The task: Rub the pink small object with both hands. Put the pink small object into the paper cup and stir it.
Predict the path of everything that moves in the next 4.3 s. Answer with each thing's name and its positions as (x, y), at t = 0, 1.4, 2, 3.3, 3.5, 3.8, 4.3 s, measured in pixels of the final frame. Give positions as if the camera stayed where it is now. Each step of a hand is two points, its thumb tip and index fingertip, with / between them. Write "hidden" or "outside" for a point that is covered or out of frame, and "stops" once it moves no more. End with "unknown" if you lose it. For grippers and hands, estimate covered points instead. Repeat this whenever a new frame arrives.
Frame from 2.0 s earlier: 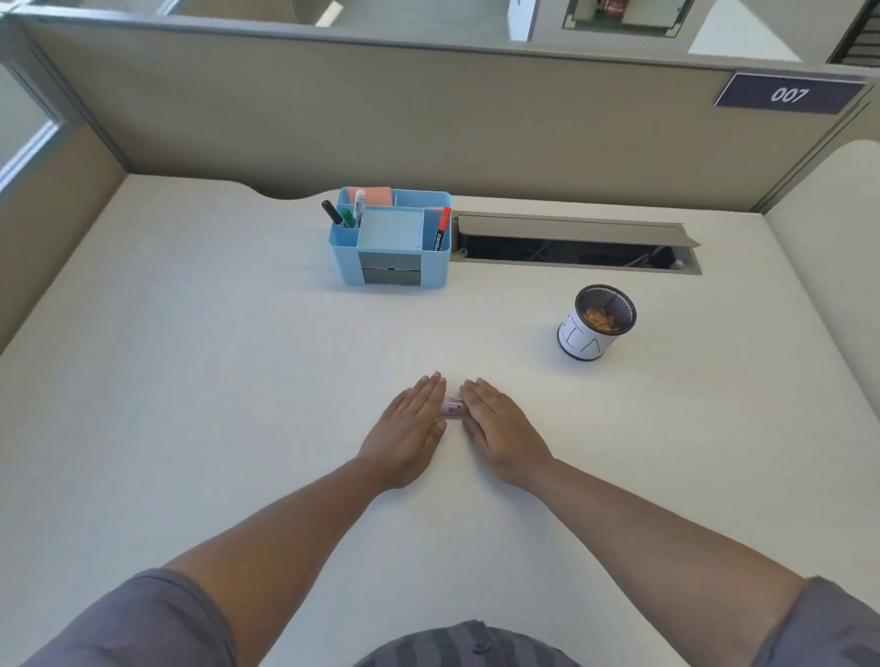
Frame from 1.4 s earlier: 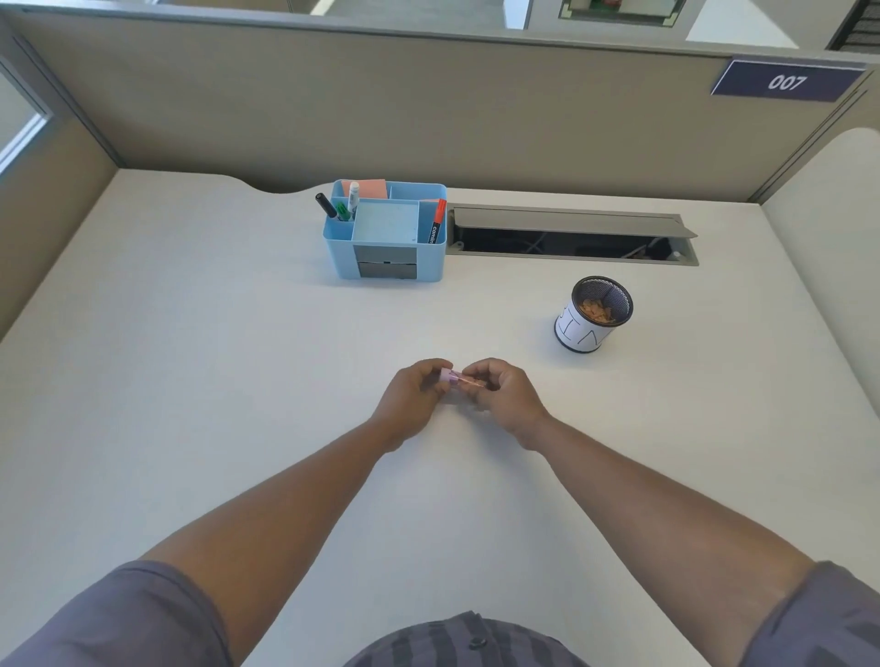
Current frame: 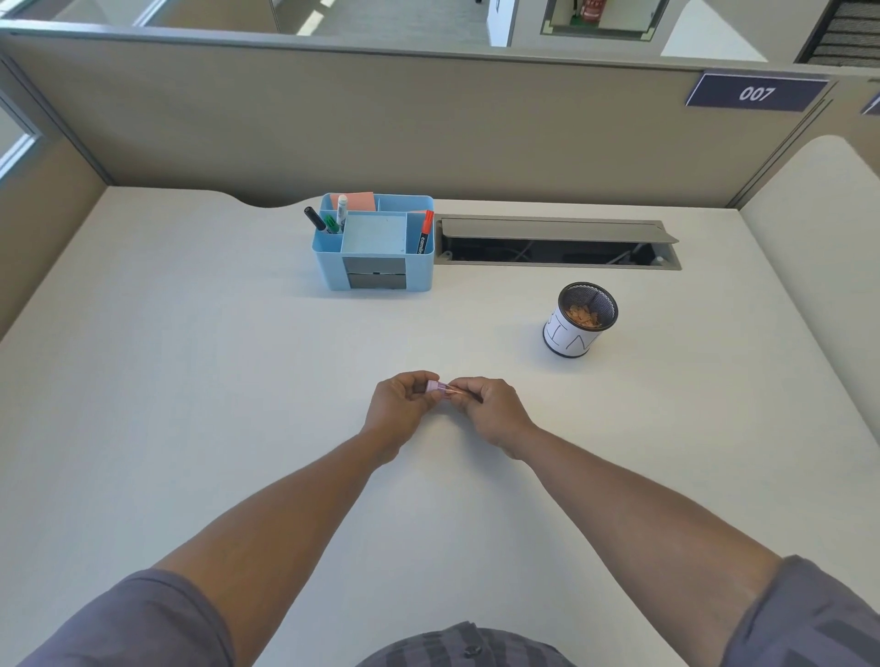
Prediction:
small translucent pink tube: (451, 391) (464, 373) (529, 337) (610, 303) (608, 304) (605, 292) (603, 286)
small pink tube cap: (432, 386) (431, 384) (451, 381) (470, 360) stops
left hand: (441, 392)/(439, 384) (428, 380)/(436, 378) (451, 378)/(458, 375) (468, 357)/(473, 354) stops
right hand: (447, 391)/(441, 393) (467, 388)/(458, 375) (529, 331)/(518, 328) (607, 313)/(620, 298) (607, 305)/(606, 299) (608, 288)/(617, 275) (609, 285)/(611, 269)

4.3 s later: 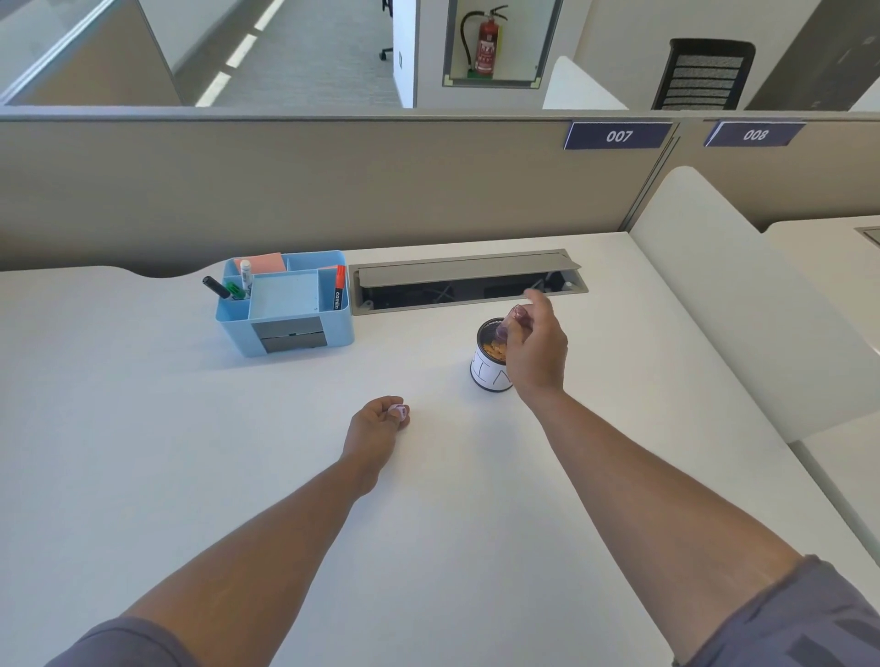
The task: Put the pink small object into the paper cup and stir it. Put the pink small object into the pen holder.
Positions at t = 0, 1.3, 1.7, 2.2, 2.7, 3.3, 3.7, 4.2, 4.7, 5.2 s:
small translucent pink tube: (513, 322) (512, 323) (515, 325) (502, 329) (404, 413) (389, 438) (386, 438) stops
small pink tube cap: (399, 411) (399, 411) (399, 412) (394, 419) (362, 436) (365, 441) (363, 443) stops
left hand: (396, 408)/(402, 405) (396, 407)/(402, 404) (397, 408)/(402, 404) (395, 415)/(398, 412) (366, 435)/(364, 431) (373, 446)/(364, 439) (357, 438)/(362, 436) (355, 428)/(365, 440) (350, 422)/(362, 445) (353, 429)/(363, 452)
right hand: (517, 321)/(517, 305) (515, 326)/(517, 311) (524, 326)/(529, 305) (512, 331)/(512, 308) (418, 411)/(418, 397) (404, 435)/(409, 426) (401, 446)/(405, 430) (405, 454)/(403, 437) stops

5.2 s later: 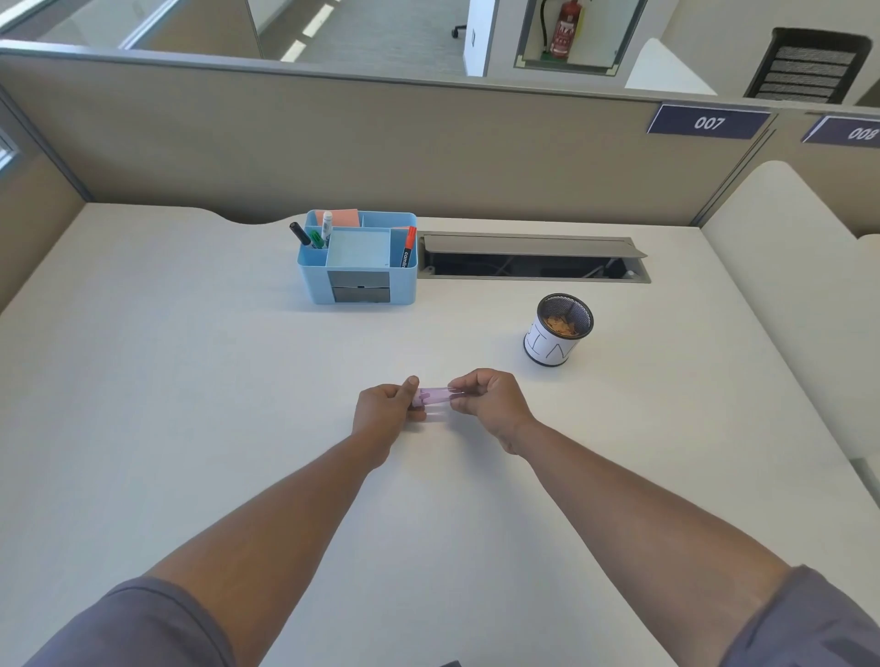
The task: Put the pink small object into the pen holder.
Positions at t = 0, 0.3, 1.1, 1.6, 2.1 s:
small translucent pink tube: (439, 396) (440, 397) (408, 299) (361, 248) (359, 249)
small pink tube cap: (418, 397) (419, 399) (386, 294) (341, 247) (336, 248)
left hand: (411, 378)/(418, 401) (415, 381)/(421, 400) (381, 371)/(381, 348) (376, 359)/(376, 340) (376, 356)/(376, 336)
right hand: (454, 409)/(452, 393) (455, 409)/(454, 396) (415, 301)/(416, 300) (377, 251)/(374, 253) (377, 255)/(372, 238)

